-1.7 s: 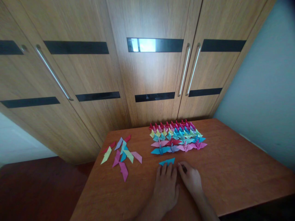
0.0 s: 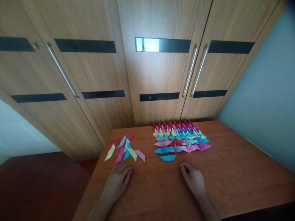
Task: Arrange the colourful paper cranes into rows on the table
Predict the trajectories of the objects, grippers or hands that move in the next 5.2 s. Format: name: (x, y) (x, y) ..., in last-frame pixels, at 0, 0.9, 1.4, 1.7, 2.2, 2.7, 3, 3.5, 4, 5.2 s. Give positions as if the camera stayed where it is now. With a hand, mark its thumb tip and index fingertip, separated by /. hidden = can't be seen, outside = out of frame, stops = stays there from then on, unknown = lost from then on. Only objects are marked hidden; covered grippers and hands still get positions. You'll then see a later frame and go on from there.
magenta folded paper: (133, 171) (164, 175) (182, 163) (183, 163) (183, 160) (184, 157) stops
magenta folded paper: (120, 155) (120, 155) (120, 155) (120, 155) (120, 155) (120, 155) (120, 155) (120, 154) (118, 159) (164, 170)
left hand: (130, 172)/(133, 170) (161, 176)/(164, 177) (154, 174)/(157, 173) (153, 173)/(157, 174) (154, 174)/(158, 175) (153, 174)/(158, 174) (140, 164)/(143, 163) (121, 158)/(119, 153) (118, 160)/(118, 159) (159, 171)/(160, 177)
right hand: (183, 165)/(181, 168) (164, 172)/(163, 174) (185, 161)/(185, 157) (188, 160)/(191, 157) (186, 160)/(187, 159) (187, 159)/(188, 155) (175, 165)/(172, 162) (175, 167)/(171, 166) (175, 168)/(171, 167) (167, 168)/(167, 171)

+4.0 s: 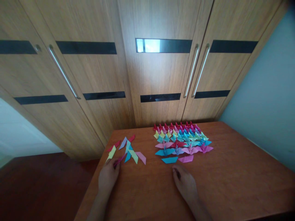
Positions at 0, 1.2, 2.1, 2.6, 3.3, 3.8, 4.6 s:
magenta folded paper: (119, 161) (165, 173) (201, 158) stops
blue folded paper: (128, 156) (128, 156) (128, 156) (128, 156) (128, 154) (127, 155) (158, 167)
left hand: (118, 162)/(119, 160) (160, 174)/(162, 180) (159, 174)/(159, 179) (158, 174)/(159, 179) (128, 156)/(126, 154) (126, 158)/(125, 157) (156, 169)/(154, 171)
right hand: (176, 171)/(172, 169) (168, 171)/(169, 174) (205, 157)/(208, 159) (206, 156)/(209, 156) (182, 169)/(180, 168) (182, 169)/(179, 169) (165, 167)/(163, 166)

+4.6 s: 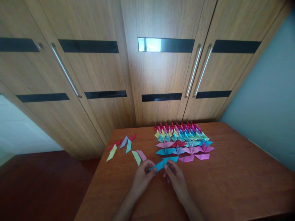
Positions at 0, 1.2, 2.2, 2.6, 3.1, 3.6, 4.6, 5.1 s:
blue folded paper: (159, 166) (219, 157) stops
pale turquoise folded paper: (129, 146) (129, 146) (129, 146) (129, 146) (129, 146) (130, 149) (129, 151) (151, 159)
left hand: (157, 168)/(155, 169) (159, 176)/(160, 180) (155, 170)/(156, 173) (128, 156)/(129, 153) (129, 149)/(128, 143) (126, 154)/(128, 145) (127, 153)/(128, 151) (151, 161)/(152, 161)
right hand: (166, 166)/(164, 165) (221, 155)/(227, 158) (181, 165)/(179, 166) (173, 170)/(171, 173) (173, 170)/(171, 172) (174, 171)/(171, 173) (173, 170)/(171, 172) (172, 169)/(170, 171)

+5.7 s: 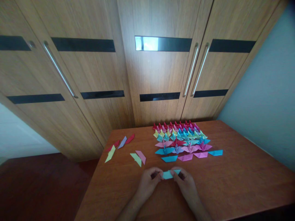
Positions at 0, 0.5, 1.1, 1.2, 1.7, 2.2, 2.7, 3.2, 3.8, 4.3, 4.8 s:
pale turquoise folded paper: (169, 174) (182, 167) (180, 165) stops
light pink folded paper: (141, 156) (141, 156) (141, 156) (141, 156) (141, 156) (142, 155) (136, 151) (143, 153) (161, 173) (162, 174) (164, 173)
light green folded paper: (136, 159) (136, 159) (136, 159) (136, 159) (136, 159) (139, 160) (130, 148) (129, 151) stops
left hand: (163, 173)/(164, 177) (159, 171)/(160, 175) (159, 171)/(161, 175) (160, 171)/(161, 176) (156, 167)/(157, 171) (141, 161)/(142, 152) (133, 156)/(136, 150) (141, 155)/(145, 150) (163, 173)/(162, 171) (163, 174)/(163, 172) (162, 172)/(162, 174)
right hand: (173, 171)/(171, 172) (186, 165)/(190, 159) (184, 163)/(188, 157) (184, 163)/(189, 157) (170, 174)/(168, 177) (170, 174)/(169, 179) (170, 174)/(169, 178) (170, 175)/(169, 179) (172, 172)/(169, 175) (171, 173)/(169, 177) (169, 171)/(167, 173)

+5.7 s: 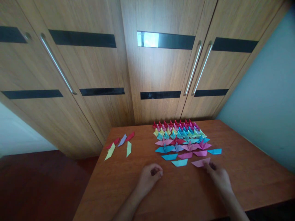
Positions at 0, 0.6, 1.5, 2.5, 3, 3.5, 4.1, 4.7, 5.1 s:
lavender folded paper: (123, 140) (123, 140) (123, 139) (155, 153) (168, 174) (192, 166) (212, 160) stops
left hand: (162, 173)/(163, 175) (162, 173)/(162, 176) (124, 140)/(122, 139) (150, 159)/(153, 151) (167, 179)/(169, 176) (167, 177)/(168, 180) (167, 179)/(169, 181) (164, 176)/(166, 177) (142, 159)/(144, 158)
right hand: (204, 162)/(205, 167) (199, 161)/(203, 166) (166, 176)/(169, 184) (169, 173)/(167, 177) (169, 174)/(169, 177) unknown

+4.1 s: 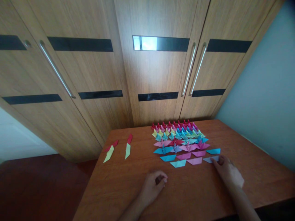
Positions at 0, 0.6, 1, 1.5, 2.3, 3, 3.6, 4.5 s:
yellow folded paper: (109, 154) (109, 154) (109, 154) (116, 152) (123, 152) stops
red folded paper: (114, 144) (114, 144) (114, 144) (114, 144) (111, 145) (117, 145) (167, 168) (173, 177)
left hand: (165, 180)/(167, 182) (163, 177)/(165, 179) (141, 161)/(143, 160) (116, 156)/(117, 151) (111, 147)/(108, 147) (116, 147)/(116, 146) (165, 169)/(163, 169) (167, 177)/(171, 177)
right hand: (215, 158)/(219, 158) (210, 159)/(214, 159) (180, 171)/(178, 173) (180, 172)/(177, 175) (180, 172)/(177, 175) (180, 172)/(177, 175) (176, 173)/(172, 173) (179, 173)/(180, 176)

